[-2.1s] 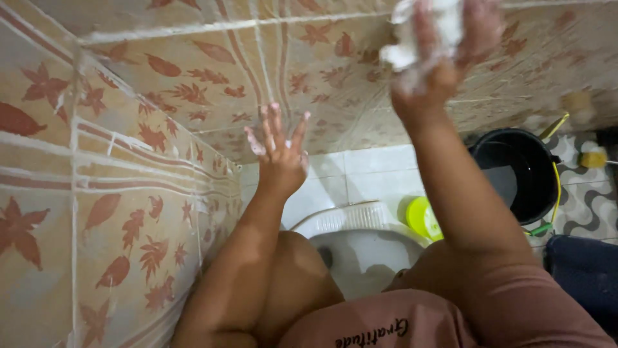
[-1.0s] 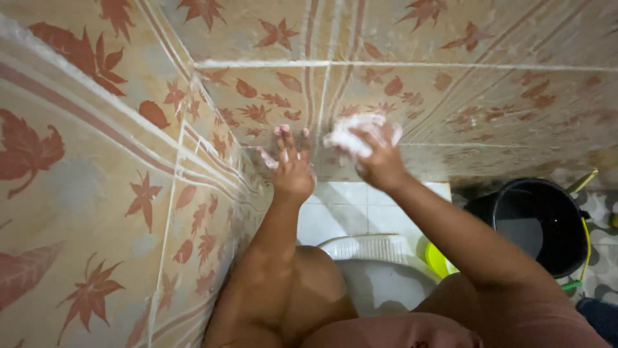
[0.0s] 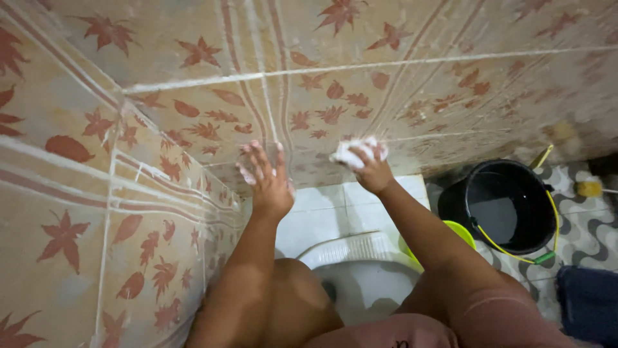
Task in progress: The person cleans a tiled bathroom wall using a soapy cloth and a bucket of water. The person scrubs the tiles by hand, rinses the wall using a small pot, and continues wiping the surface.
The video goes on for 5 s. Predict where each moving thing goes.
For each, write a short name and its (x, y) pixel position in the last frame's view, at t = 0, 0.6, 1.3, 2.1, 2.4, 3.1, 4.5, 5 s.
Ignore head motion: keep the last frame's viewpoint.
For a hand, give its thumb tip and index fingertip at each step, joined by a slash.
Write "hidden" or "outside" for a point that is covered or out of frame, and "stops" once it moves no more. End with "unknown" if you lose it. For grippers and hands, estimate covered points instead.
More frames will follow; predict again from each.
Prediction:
white soapy cloth: (357, 153) (391, 121) (398, 148) (455, 129) (444, 126) (418, 130) (431, 168) (425, 166)
left hand: (290, 183)/(276, 145) (357, 121)/(376, 90) (362, 118)/(377, 99) (360, 127)/(369, 106) (361, 126)/(372, 109) (352, 131)/(365, 112) (355, 152)/(355, 119) (354, 154)/(352, 121)
right hand: (357, 162)/(341, 156) (386, 131)/(379, 121) (399, 147)/(398, 139) (445, 131)/(456, 124) (433, 129)/(448, 120) (414, 136)/(418, 124) (424, 174)/(425, 160) (430, 177)/(429, 163)

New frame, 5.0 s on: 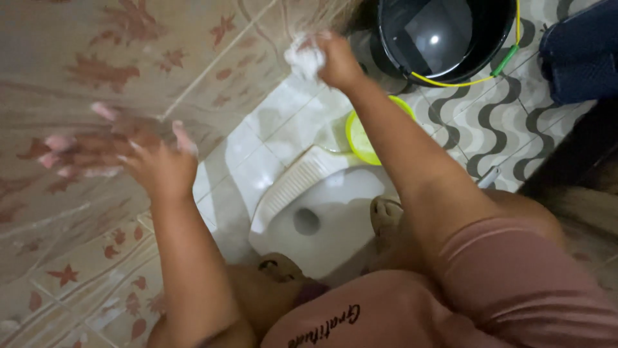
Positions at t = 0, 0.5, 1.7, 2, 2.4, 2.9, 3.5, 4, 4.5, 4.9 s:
white soapy cloth: (305, 58) outside (281, 41) (284, 3) (223, 45) outside outside outside (43, 86) (108, 116)
left hand: (180, 139)/(107, 117) (194, 128)/(133, 114) (173, 136)/(122, 126) (169, 158)/(117, 113) (156, 163)/(108, 118) (147, 155)/(99, 125) (142, 154)/(110, 132) (141, 160)/(103, 142) (149, 160)/(108, 137) (145, 165)/(109, 140)
right hand: (324, 67)/(306, 50) outside (280, 57)/(285, 32) (286, 13)/outside (220, 46)/(224, 25) (170, 14)/outside (71, 18)/outside outside (61, 109)/(2, 104) (111, 135)/(78, 132)

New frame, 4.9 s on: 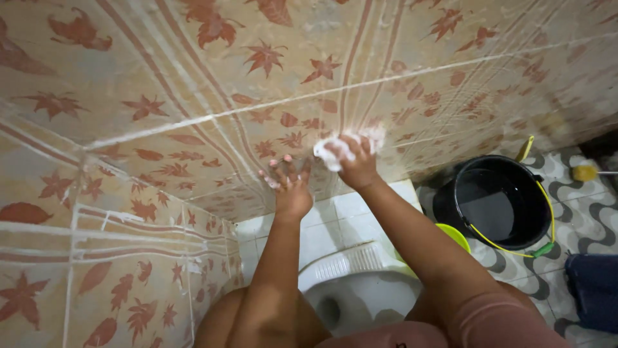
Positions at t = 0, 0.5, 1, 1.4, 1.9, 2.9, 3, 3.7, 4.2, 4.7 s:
white soapy cloth: (346, 148) (400, 93) (437, 96) (408, 152) (442, 113) (552, 80) (572, 59) (471, 193) (430, 246) (420, 254)
left hand: (302, 182)/(309, 157) (342, 140)/(346, 116) (344, 131)/(352, 108) (350, 131)/(351, 111) (403, 110)/(441, 81) (395, 93)/(443, 76) (396, 90)/(443, 75) (387, 117)/(406, 87) (403, 142)/(407, 110) (407, 239)/(425, 217)
right hand: (331, 156)/(328, 145) (376, 98)/(383, 85) (415, 97)/(421, 89) (402, 157)/(396, 147) (425, 119)/(430, 103) (526, 77)/(557, 63) (540, 60)/(577, 46) unknown

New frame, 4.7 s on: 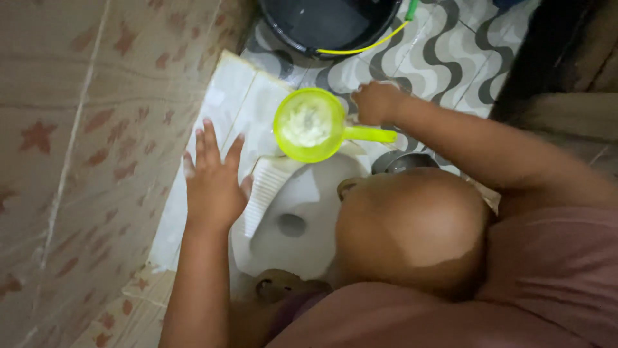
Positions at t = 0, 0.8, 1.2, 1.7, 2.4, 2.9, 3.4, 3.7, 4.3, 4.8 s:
white soapy cloth: (309, 123) (349, 94) (349, 89) (343, 78) (347, 61) stops
lime green plastic dipper: (310, 125) (354, 92) (350, 86) (347, 76) (351, 61) stops
small grey pot with handle: (406, 164) (406, 164) (406, 164) (406, 164) (393, 144) (272, 116) (227, 132) (232, 130) (265, 76) (265, 76)
grey wet rag: hidden (399, 171) (399, 171) (399, 171) (388, 143) (272, 113) (229, 129) (236, 130) (253, 112) (204, 95)
left hand: (251, 179)/(240, 134) (253, 173)/(248, 141) (254, 172)/(250, 141) (252, 173)/(246, 141) (249, 170)/(245, 139) (241, 175)/(226, 145) (234, 160)/(221, 151) (233, 161)/(202, 150) (267, 132)/(266, 127) (224, 119)/(202, 101)
right hand: (350, 125)/(354, 103) (382, 99)/(389, 86) (370, 93)/(379, 86) (388, 102)/(389, 96) (390, 122)/(386, 119) (295, 83)/(286, 60) (253, 110)/(247, 92) (243, 113)/(223, 99) (277, 131)/(278, 120) (212, 101)/(200, 105)

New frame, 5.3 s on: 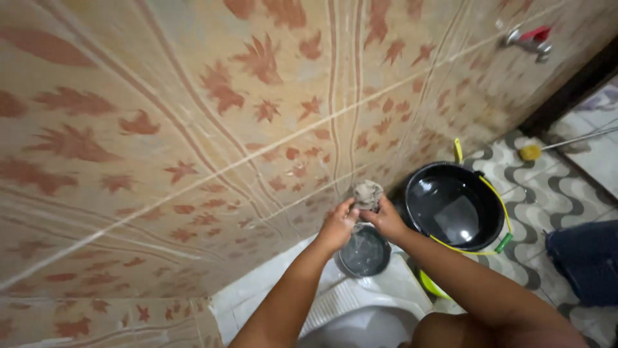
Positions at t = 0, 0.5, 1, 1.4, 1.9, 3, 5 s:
grey wet rag: (367, 194) (464, 66) (473, 72) (451, 126) (480, 91) (372, 253) hidden
left hand: (356, 211)/(354, 200) (277, 187)/(293, 158) (283, 183)/(297, 158) (287, 189)/(303, 160) (295, 183)/(307, 154) (297, 179)/(303, 149) (303, 161)/(332, 138)
right hand: (360, 213)/(363, 192) (452, 93)/(496, 52) (458, 72)/(501, 59) (456, 126)/(478, 120) (468, 99)/(481, 103) (358, 265)/(363, 254) (449, 83)/(477, 75)

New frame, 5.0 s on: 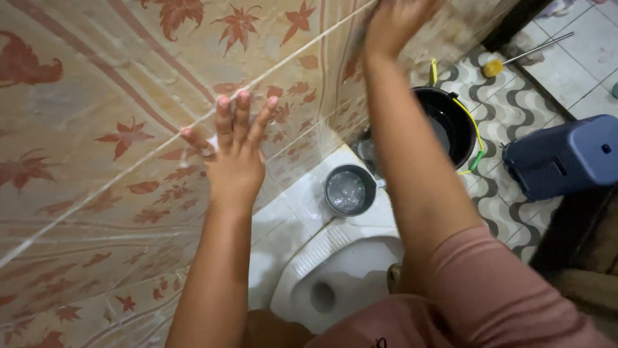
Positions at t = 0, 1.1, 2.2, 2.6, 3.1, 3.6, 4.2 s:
small grey pot with handle: (350, 190) (341, 196) (401, 134) (403, 119) (375, 114) (370, 129) (345, 186)
grey wet rag: hidden (341, 189) (405, 123) (412, 104) (385, 93) (379, 97) (343, 108)
left hand: (243, 136)/(269, 104) (313, 212)/(323, 182) (324, 210)/(323, 181) (321, 209)/(319, 180) (337, 165)/(333, 150) (335, 159)/(330, 131) (343, 225)/(343, 220)
right hand: outside (364, 195)/(369, 194) (400, 150)/(406, 155) (411, 140)/(417, 147) (393, 140)/(398, 151) (383, 160)/(389, 168) (392, 207)/(406, 214)

